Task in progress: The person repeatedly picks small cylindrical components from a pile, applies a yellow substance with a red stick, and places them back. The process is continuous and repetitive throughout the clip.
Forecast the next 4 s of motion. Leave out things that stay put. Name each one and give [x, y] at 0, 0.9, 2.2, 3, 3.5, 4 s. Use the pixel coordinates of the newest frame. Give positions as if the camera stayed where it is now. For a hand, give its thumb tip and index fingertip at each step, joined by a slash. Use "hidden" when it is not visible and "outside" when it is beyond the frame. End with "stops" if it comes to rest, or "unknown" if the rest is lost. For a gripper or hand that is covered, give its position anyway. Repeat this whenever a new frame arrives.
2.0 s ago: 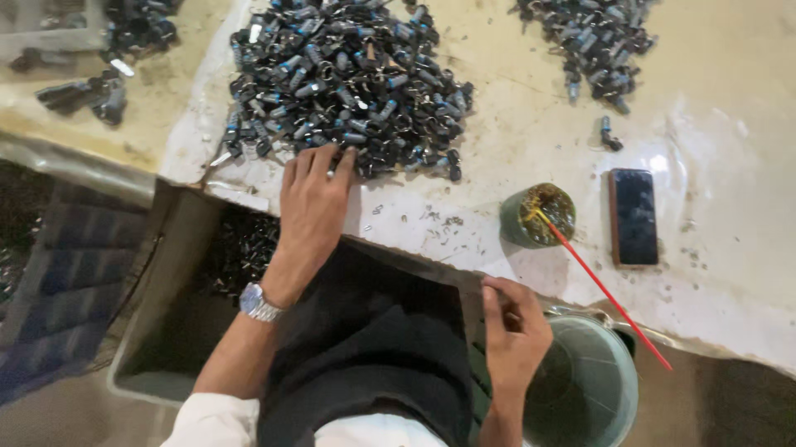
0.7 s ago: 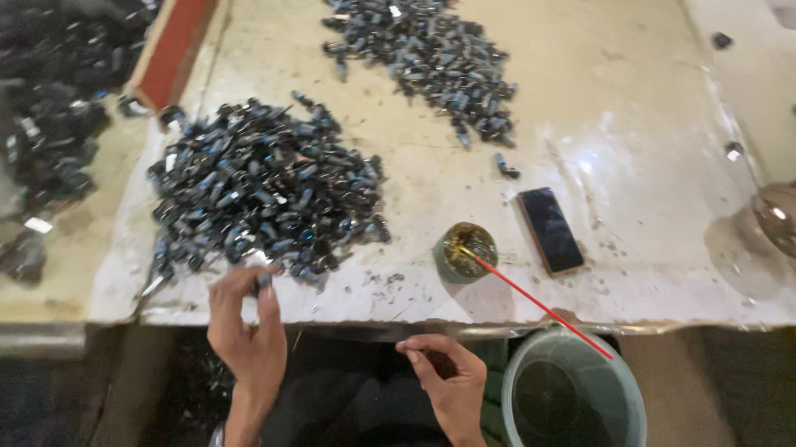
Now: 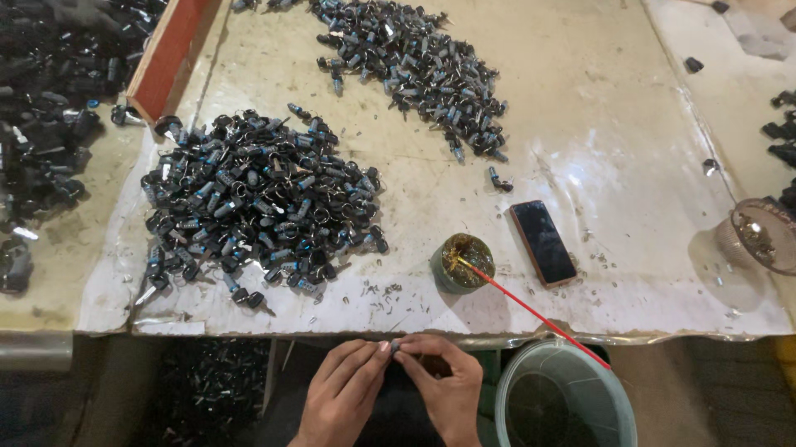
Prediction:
red-handled brush: [534, 312] [482, 348] [526, 314] stops
lock cylinder with black keys: [393, 350] [370, 339] hidden hidden hidden hidden
lock cylinder with black keys: hidden [304, 284] [296, 293] [348, 339] [379, 352] [385, 351]
left hand: [384, 367]/[384, 347] [380, 347]/[368, 326] [299, 307]/[310, 282] [358, 351]/[351, 327] [385, 365]/[375, 340] [383, 367]/[378, 345]
right hand: [400, 356]/[407, 349] [498, 356]/[491, 347] [429, 339]/[434, 319] [404, 321]/[404, 313] [405, 350]/[408, 342] [402, 358]/[411, 347]

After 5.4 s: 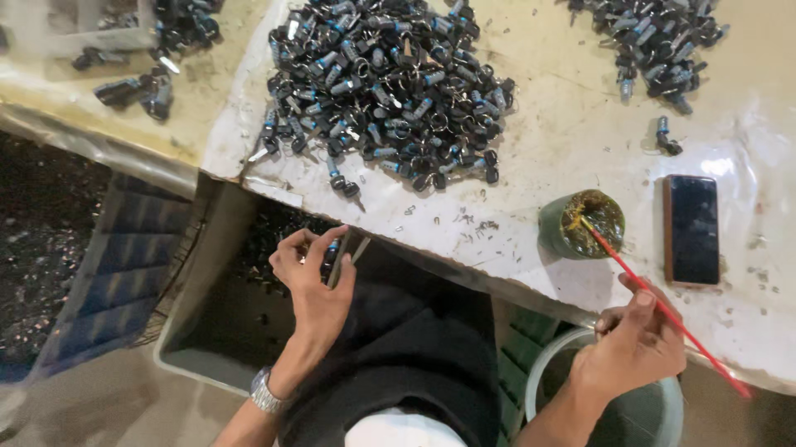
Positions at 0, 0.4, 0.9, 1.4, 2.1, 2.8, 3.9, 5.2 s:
red-handled brush: [665, 308] [667, 305] [667, 305] [667, 305] [667, 305] [667, 305] [684, 324] [661, 302]
lock cylinder with black keys: [340, 183] [339, 182] [352, 186] [403, 223] [473, 275] [475, 294] [475, 284] hidden
left hand: [352, 258]/[347, 230] [351, 174]/[328, 168] [359, 191]/[352, 176] [352, 231]/[360, 192] [454, 280]/[461, 259] [459, 297]/[469, 288] [467, 298]/[470, 273] [394, 185]/[392, 161]
right hand: [652, 298]/[646, 294] [481, 284]/[493, 263] [481, 285]/[486, 277] [475, 302]/[475, 289] [443, 300]/[449, 292] [486, 299]/[492, 293] [666, 315]/[673, 304] [515, 289]/[521, 279]

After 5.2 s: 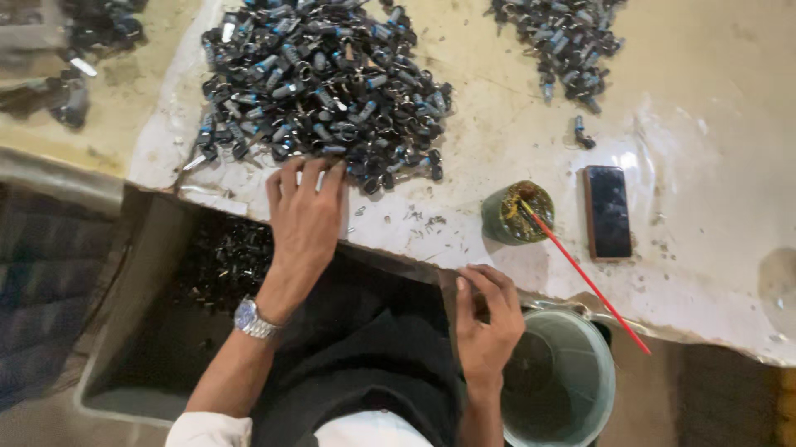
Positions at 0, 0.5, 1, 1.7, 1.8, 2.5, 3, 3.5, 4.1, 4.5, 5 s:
red-handled brush: [585, 277] [585, 277] [585, 277] [585, 277] [585, 277] [585, 277] [585, 277] [592, 285] [507, 301] [565, 299] [564, 277]
lock cylinder with black keys: hidden [311, 213] [391, 255] [401, 272] [399, 272] [421, 287] [433, 294] [424, 294] [404, 277] [386, 274] hidden
left hand: [340, 189]/[337, 165] [318, 217]/[319, 199] [392, 268]/[393, 241] [408, 284]/[405, 257] [406, 284]/[403, 257] [416, 302]/[417, 276] [424, 307]/[428, 285] [423, 306]/[424, 279] [411, 287]/[407, 262] [381, 281]/[375, 259] [356, 207]/[362, 181]
right hand: [463, 280]/[467, 271] [440, 278]/[446, 264] [450, 251]/[449, 240] [453, 250]/[455, 244] [457, 250]/[458, 243] [436, 289]/[444, 282] [438, 300]/[452, 295] [589, 285]/[592, 273] [533, 311]/[525, 302] [577, 309]/[573, 300] [479, 275]/[487, 263]

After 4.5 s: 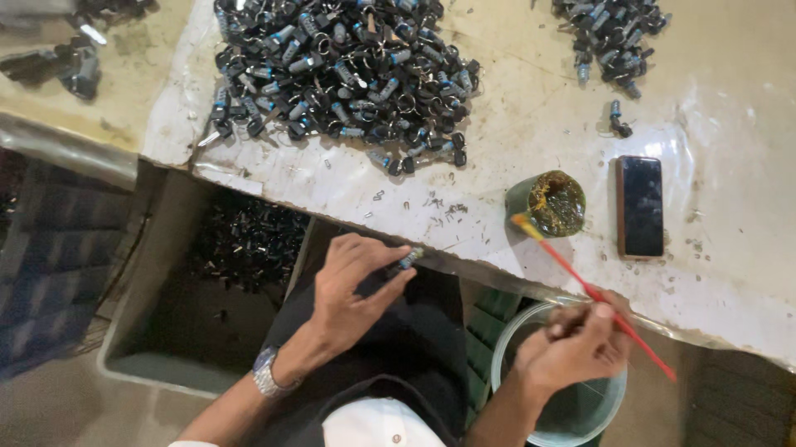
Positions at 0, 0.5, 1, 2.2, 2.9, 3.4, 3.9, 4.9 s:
red-handled brush: [595, 298] [601, 277] [601, 277] [601, 277] [601, 277] [578, 257] [584, 266] [612, 272]
lock cylinder with black keys: [389, 163] [393, 164] [339, 232] [430, 270] [429, 287] [409, 263] [405, 261] hidden
left hand: [398, 268]/[393, 246] [373, 190]/[381, 163] [360, 235]/[343, 218] [429, 285]/[431, 256] [431, 296]/[434, 270] [416, 275]/[416, 247] [415, 271]/[411, 244] [205, 299]/[189, 276]
right hand: [602, 306]/[599, 297] [499, 266]/[509, 254] [450, 265]/[460, 236] [472, 275]/[480, 266] [489, 264]/[506, 256] [579, 268]/[605, 260] [598, 268]/[597, 262] [602, 268]/[601, 265]

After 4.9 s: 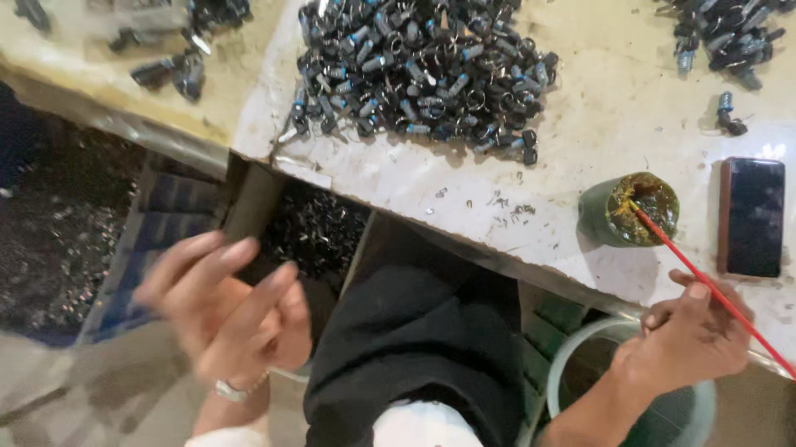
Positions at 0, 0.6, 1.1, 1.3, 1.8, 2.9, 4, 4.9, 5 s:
red-handled brush: [713, 291] [720, 292] [720, 292] [720, 292] [720, 292] [720, 292] [761, 326] [720, 303] [720, 302]
lock cylinder with black keys: hidden hidden [363, 110] [381, 173] [459, 249] [491, 284] [489, 275] hidden hidden
left hand: [282, 282]/[270, 260] [374, 104]/[366, 80] [384, 113]/[366, 97] [386, 177]/[369, 162] [452, 261]/[459, 237] [487, 298]/[489, 272] [483, 286]/[487, 261] [389, 246]/[387, 228] [399, 233]/[403, 219]
right hand: [699, 286]/[698, 282] [566, 298]/[568, 290] [504, 262]/[518, 241] [490, 256]/[509, 223] [526, 269]/[529, 261] [514, 294]/[522, 290] [751, 332]/[747, 325] [701, 300]/[700, 293] [659, 285]/[656, 278]

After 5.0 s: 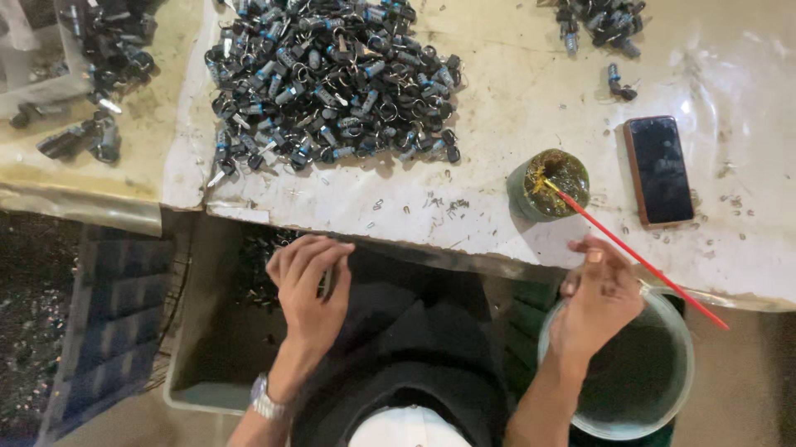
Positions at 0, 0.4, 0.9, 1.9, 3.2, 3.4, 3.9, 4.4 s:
red-handled brush: [636, 253] [636, 253] [636, 253] [636, 253] [661, 274] [637, 256] stops
lock cylinder with black keys: hidden hidden [412, 245] [460, 290] [317, 259] hidden hidden hidden
lock cylinder with black keys: hidden hidden [343, 171] [343, 171] [343, 171] [343, 171] [347, 198] [420, 254]
left hand: [344, 252]/[343, 238] [373, 175]/[374, 155] [413, 259]/[409, 236] [451, 305]/[452, 281] [339, 266]/[328, 246] [338, 240]/[327, 222] [345, 211]/[334, 201] [419, 268]/[425, 242]
right hand: [591, 249]/[588, 242] [476, 269]/[487, 250] [467, 287]/[471, 277] [473, 294]/[484, 290] [648, 265]/[646, 257] [570, 246]/[566, 240] [469, 247]/[484, 213] [477, 270]/[482, 260]

